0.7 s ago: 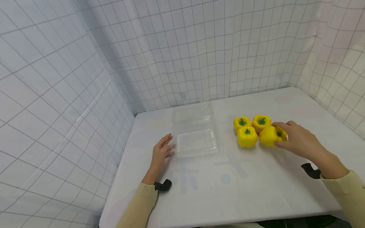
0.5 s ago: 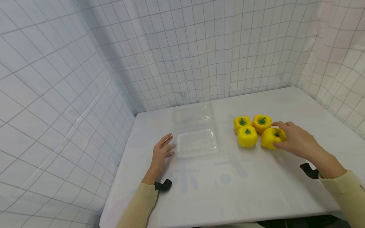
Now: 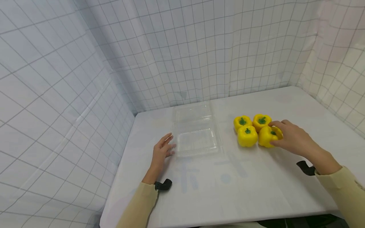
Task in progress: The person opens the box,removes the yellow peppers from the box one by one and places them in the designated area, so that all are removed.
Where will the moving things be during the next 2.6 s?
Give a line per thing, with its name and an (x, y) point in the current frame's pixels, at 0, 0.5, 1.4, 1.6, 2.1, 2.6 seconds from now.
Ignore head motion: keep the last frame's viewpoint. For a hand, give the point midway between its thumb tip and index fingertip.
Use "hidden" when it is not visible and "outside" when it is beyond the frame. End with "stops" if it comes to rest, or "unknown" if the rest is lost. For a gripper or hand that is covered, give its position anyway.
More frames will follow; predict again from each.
right hand: (263, 135) (260, 134) (259, 133) (259, 133) (257, 127) (252, 120)

